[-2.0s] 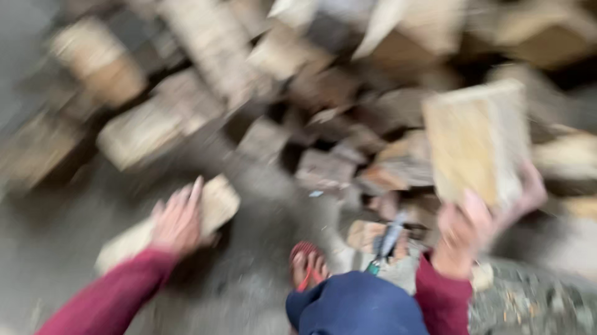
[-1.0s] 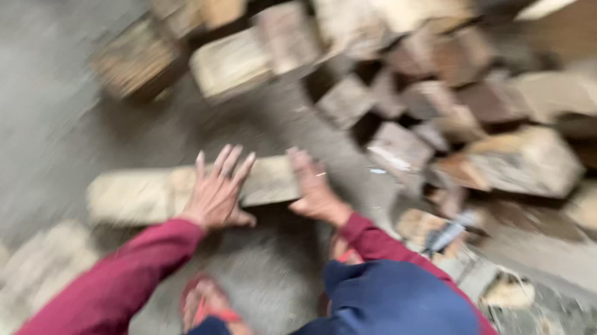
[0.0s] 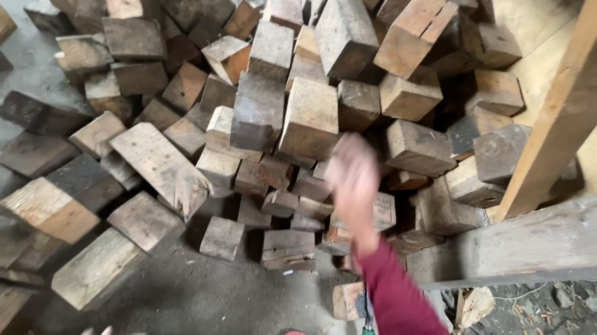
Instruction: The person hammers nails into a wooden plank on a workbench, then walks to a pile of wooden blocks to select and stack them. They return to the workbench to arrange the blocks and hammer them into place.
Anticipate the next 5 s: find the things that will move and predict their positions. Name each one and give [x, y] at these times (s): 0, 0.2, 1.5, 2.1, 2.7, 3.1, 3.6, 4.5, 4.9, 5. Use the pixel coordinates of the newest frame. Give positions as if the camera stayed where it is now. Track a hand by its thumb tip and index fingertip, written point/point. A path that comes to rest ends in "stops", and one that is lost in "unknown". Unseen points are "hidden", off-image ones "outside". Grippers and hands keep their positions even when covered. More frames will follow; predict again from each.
light gray wooden block: [345, 37] [344, 32] [198, 327] outside outside outside [127, 332] outside outside outside
tan wooden block: [271, 48] [271, 48] [271, 48] [271, 48] [271, 48] [271, 48] [271, 48] [271, 48] [266, 44] [261, 40]
left hand: outside/[141, 311] outside/[149, 312] outside outside outside outside outside/[68, 331] outside/[227, 307] [249, 327]/[234, 305] [251, 330]/[236, 309]
right hand: [340, 159]/[341, 144] [336, 63]/[371, 60] [217, 311]/[220, 296] outside/[163, 317] outside/[153, 328] outside/[142, 325] outside/[123, 316] [252, 17]/[271, 16] [252, 41]/[276, 22] [249, 30]/[273, 25]

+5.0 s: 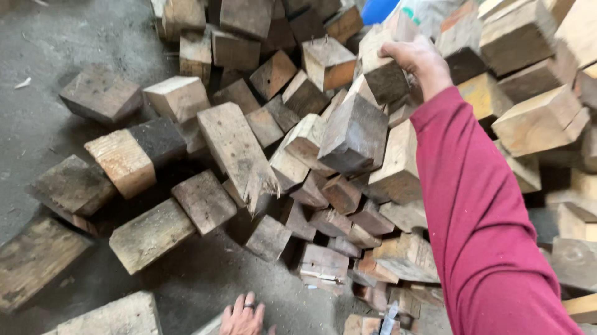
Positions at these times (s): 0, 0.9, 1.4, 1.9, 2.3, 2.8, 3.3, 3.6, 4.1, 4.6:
light gray wooden block: [211, 328] outside outside outside outside outside outside stops
tan wooden block: [384, 63] [268, 318] [253, 332] outside outside [222, 333] outside outside stops
dark gray wooden block: [354, 133] [354, 133] [354, 133] [354, 133] [354, 133] [354, 133] [354, 133] [356, 126] [325, 154] [255, 116]
left hand: [271, 329]/[260, 303] outside/[209, 318] outside/[220, 309] outside/[207, 332] [286, 307]/[270, 264] [274, 296]/[263, 283] [276, 294]/[264, 289] stops
right hand: [380, 51]/[398, 51] outside/[273, 308] outside/[248, 321] outside [294, 290]/[292, 279] [296, 238]/[295, 216] [330, 197]/[332, 178] [378, 148]/[341, 159] [362, 190]/[325, 167] [286, 149]/[272, 140]

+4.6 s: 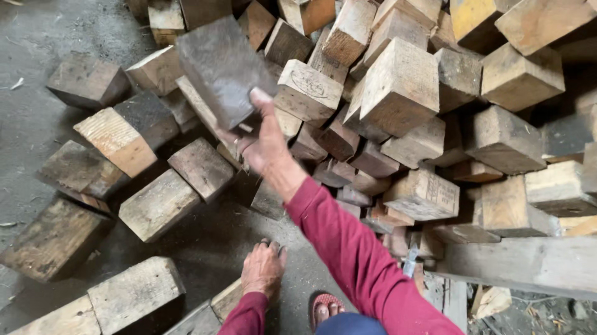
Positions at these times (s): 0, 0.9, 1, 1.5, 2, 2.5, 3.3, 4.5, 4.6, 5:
light gray wooden block: [194, 324] [194, 324] [194, 324] [194, 324] [194, 324] [194, 324] outside hidden hidden outside
tan wooden block: [231, 298] [251, 295] [251, 295] [251, 295] [251, 295] [251, 295] [215, 322] [209, 296] stops
dark gray wooden block: [224, 70] [317, 232] [314, 223] [318, 263] [244, 236] [229, 230] stops
pale stamped wooden block: [308, 92] [308, 86] [278, 62] [239, 215] [178, 219] [294, 246] [265, 290] hidden hidden hidden
pale wooden block with nail holes: [287, 126] [287, 126] [287, 126] hidden hidden hidden hidden [285, 111] [282, 106] [312, 75]
left hand: [284, 249]/[274, 249] [287, 102]/[307, 65] [292, 91]/[247, 47] [237, 218]/[215, 191] [159, 217]/[165, 197] [304, 260]/[266, 239] outside/[178, 320] [304, 102]/[277, 83] [307, 98]/[280, 79] [331, 89]/[296, 55]
right hand: [254, 96]/[247, 93] [349, 245]/[325, 245] [344, 239]/[318, 237] [348, 288]/[332, 280] [269, 238]/[277, 234] [298, 291]/[316, 230] [289, 306]/[254, 274] [273, 318]/[253, 286] [274, 318]/[254, 285] [271, 325]/[252, 292]

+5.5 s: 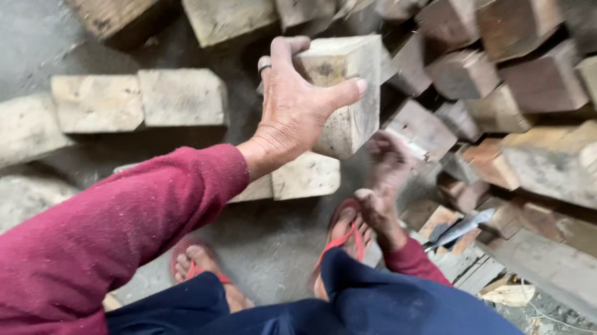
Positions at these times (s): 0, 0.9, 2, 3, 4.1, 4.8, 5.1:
light gray wooden block: [126, 168] [126, 168] [158, 202] [76, 197] hidden hidden hidden
tan wooden block: [252, 189] [239, 198] [230, 245] [230, 245] [432, 135] [438, 121] [426, 137]
pale stamped wooden block: [306, 176] [306, 176] [306, 176] [246, 174] [255, 166] [245, 169] [245, 169]
pale wooden block with nail holes: [340, 93] [346, 139] [227, 196] [182, 183] [179, 173] stops
left hand: [360, 90]/[300, 43] [223, 227]/[229, 165] [161, 228]/[157, 167] [174, 215]/[167, 154] [280, 207]/[296, 187] [440, 142]/[448, 118] [406, 92]/[407, 64]
right hand: [342, 188]/[382, 131] [329, 175]/[376, 126] [235, 226]/[205, 174] [269, 203]/[240, 153] [422, 172]/[459, 133] [428, 141]/[442, 112] [438, 12]/outside

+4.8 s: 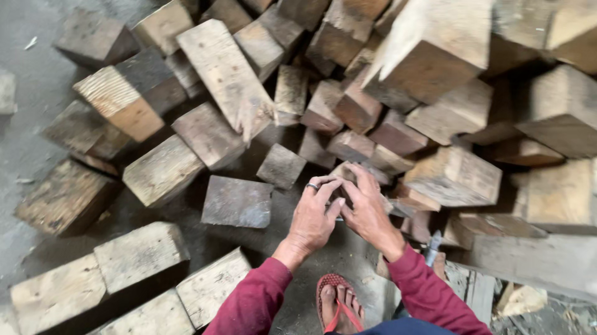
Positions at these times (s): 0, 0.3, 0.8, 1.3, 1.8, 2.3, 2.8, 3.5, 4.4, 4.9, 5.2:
tan wooden block: [343, 181] [348, 199] stops
yellowish wooden block: [291, 93] [291, 93] [292, 96] [287, 96] [293, 96] [290, 85] [271, 54] [272, 240] outside outside outside
left hand: [342, 201]/[340, 182] [308, 173]/[299, 154] [298, 168]/[287, 150] [294, 170]/[284, 158] [294, 168]/[284, 158] [291, 165]/[281, 155] [280, 158]/[271, 145] [266, 270]/[258, 208] outside outside outside
right hand: [339, 201]/[336, 178] [295, 123]/[290, 90] [299, 108]/[283, 69] [280, 114]/[270, 75] [272, 86]/[295, 60] [279, 70]/[311, 40] [279, 40]/[300, 16] [304, 249]/[306, 211] [194, 332]/[174, 305] [206, 327]/[178, 300] [212, 329]/[185, 300]

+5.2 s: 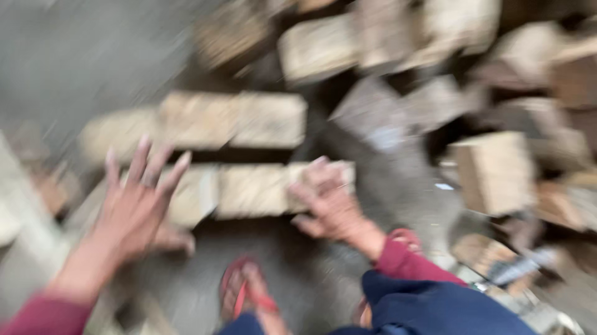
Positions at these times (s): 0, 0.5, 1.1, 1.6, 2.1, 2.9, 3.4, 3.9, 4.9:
tan wooden block: [494, 172] [494, 172] [491, 180] [484, 184] [487, 178] stops
pale stamped wooden block: [320, 184] hidden hidden hidden [306, 180] stops
large light wooden block: outside outside outside outside outside [499, 123] outside [546, 0] outside
left hand: [194, 243]/[186, 156] [404, 217]/[452, 177] [545, 198]/[546, 145] [526, 183]/[520, 151] [541, 123]/[525, 103] [467, 102]/[457, 85] [425, 112]/[418, 111] [426, 117]/[419, 109] [424, 118]/[417, 112]
right hand: [304, 227]/[297, 191] [425, 190]/[425, 179] outside outside outside [516, 161]/[564, 123] outside outside outside

